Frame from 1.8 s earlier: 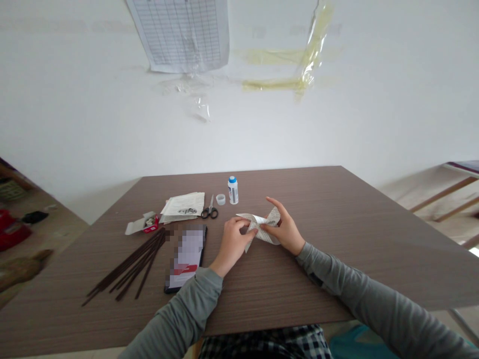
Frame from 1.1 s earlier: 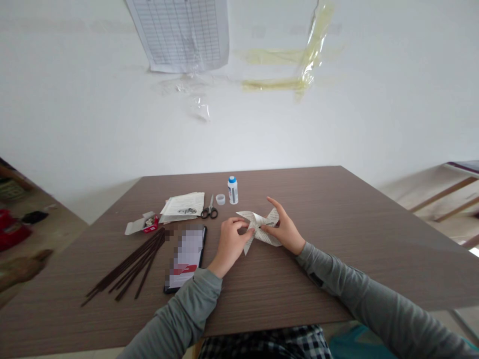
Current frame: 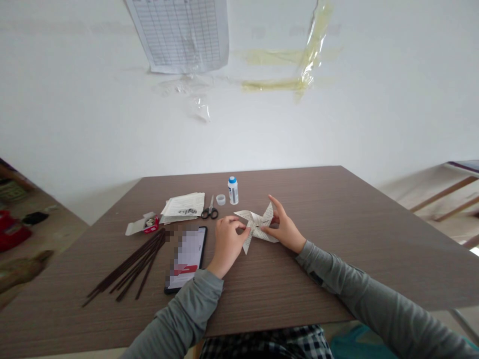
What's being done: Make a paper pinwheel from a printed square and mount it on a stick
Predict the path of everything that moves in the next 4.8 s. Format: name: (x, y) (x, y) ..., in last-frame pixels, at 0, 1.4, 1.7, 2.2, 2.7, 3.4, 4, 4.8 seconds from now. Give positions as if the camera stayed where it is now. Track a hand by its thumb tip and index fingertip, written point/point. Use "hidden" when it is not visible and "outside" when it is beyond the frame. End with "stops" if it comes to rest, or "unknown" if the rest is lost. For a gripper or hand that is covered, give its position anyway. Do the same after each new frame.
thin brown stick: (149, 268) (149, 268) (149, 268) (149, 268) (149, 268) hidden hidden (160, 249)
left hand: (245, 229)/(246, 231) (242, 231)/(244, 231) (241, 232)/(243, 231) (231, 236)/(238, 229) (219, 230)/(224, 225) (161, 240)/(166, 243) (158, 239)/(161, 248) (160, 242)/(160, 251)
right hand: (259, 227)/(265, 195) (263, 223)/(257, 221) (263, 223)/(256, 218) (275, 220)/(266, 215) stops

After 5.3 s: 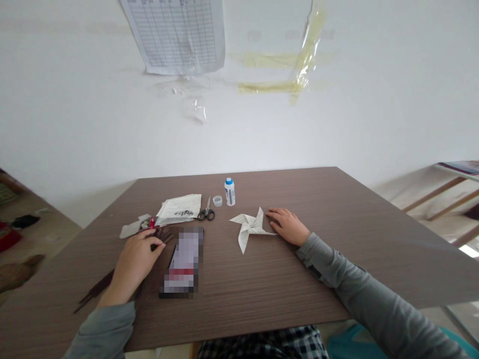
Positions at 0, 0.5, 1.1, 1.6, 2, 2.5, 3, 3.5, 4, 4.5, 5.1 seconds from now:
printed paper pinwheel: (249, 226) (249, 226) (249, 226) (249, 226) (249, 226) (250, 227) (247, 225) (252, 225) (262, 227) stops
thin brown stick: (157, 249) (165, 238) (165, 238) (174, 232) (221, 237) (227, 241) (225, 241) (226, 238) (227, 233) (236, 230) (240, 230)
left hand: (160, 243)/(162, 250) (165, 232)/(166, 239) (163, 235)/(164, 241) (176, 230)/(174, 235) (219, 232)/(222, 238) (223, 239)/(227, 240) (222, 238)/(225, 240) (222, 235)/(226, 237) (221, 231)/(227, 234) (228, 230)/(234, 234) (232, 230)/(238, 235)
right hand: (271, 221)/(262, 216) (271, 222)/(262, 216) (271, 222)/(262, 216) (270, 221)/(262, 218) (264, 218)/(263, 220) (258, 222)/(261, 225) (249, 224)/(259, 223) (253, 225)/(260, 225) (263, 226)/(263, 224) (259, 222)/(261, 228) (261, 221)/(259, 225)

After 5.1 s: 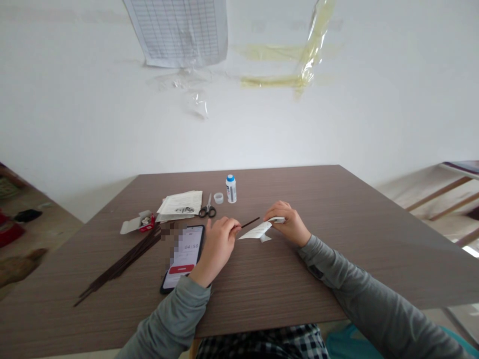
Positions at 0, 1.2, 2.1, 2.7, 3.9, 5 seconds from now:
thin brown stick: (242, 227) (246, 226) (246, 225) (246, 225) (244, 240) (247, 241)
left hand: (233, 227)/(240, 232) (234, 229)/(243, 232) (232, 226)/(243, 229) (231, 228)/(243, 230) (240, 241)/(244, 243) (237, 244)/(236, 232)
right hand: (263, 219)/(261, 222) (263, 217)/(261, 221) (260, 218)/(259, 218) (260, 219)/(260, 220) (257, 238)/(270, 234) (262, 233)/(272, 230)

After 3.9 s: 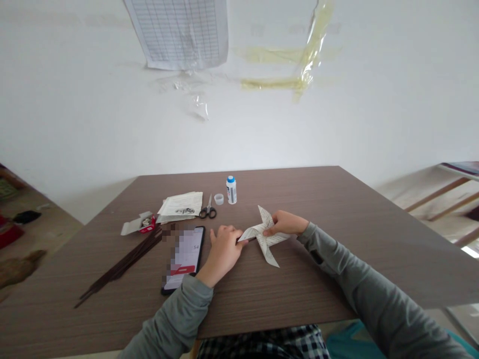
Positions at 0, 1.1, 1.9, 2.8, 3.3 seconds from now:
left hand: (241, 241)/(245, 244) (238, 244)/(238, 233) (245, 246)/(241, 234) stops

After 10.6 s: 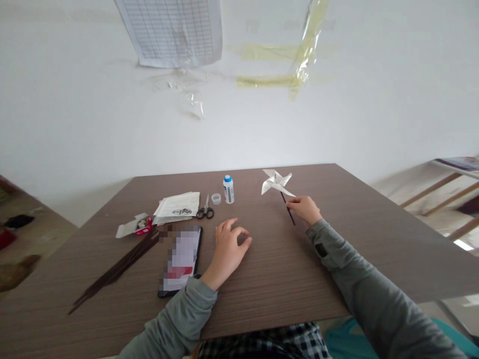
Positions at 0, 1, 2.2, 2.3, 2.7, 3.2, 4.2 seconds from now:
printed paper pinwheel: (275, 182) (276, 192) (317, 187) stops
thin brown stick: (287, 205) (290, 207) (332, 203) (333, 203) stops
left hand: (246, 239)/(248, 238) (247, 243)/(247, 240) (244, 247)/(249, 233) (244, 247)/(249, 233) (246, 246)/(250, 234) (246, 246)/(249, 233) (192, 219)/(196, 217)
right hand: (279, 206)/(281, 208) (293, 207)/(286, 210) (335, 201)/(327, 201) unknown

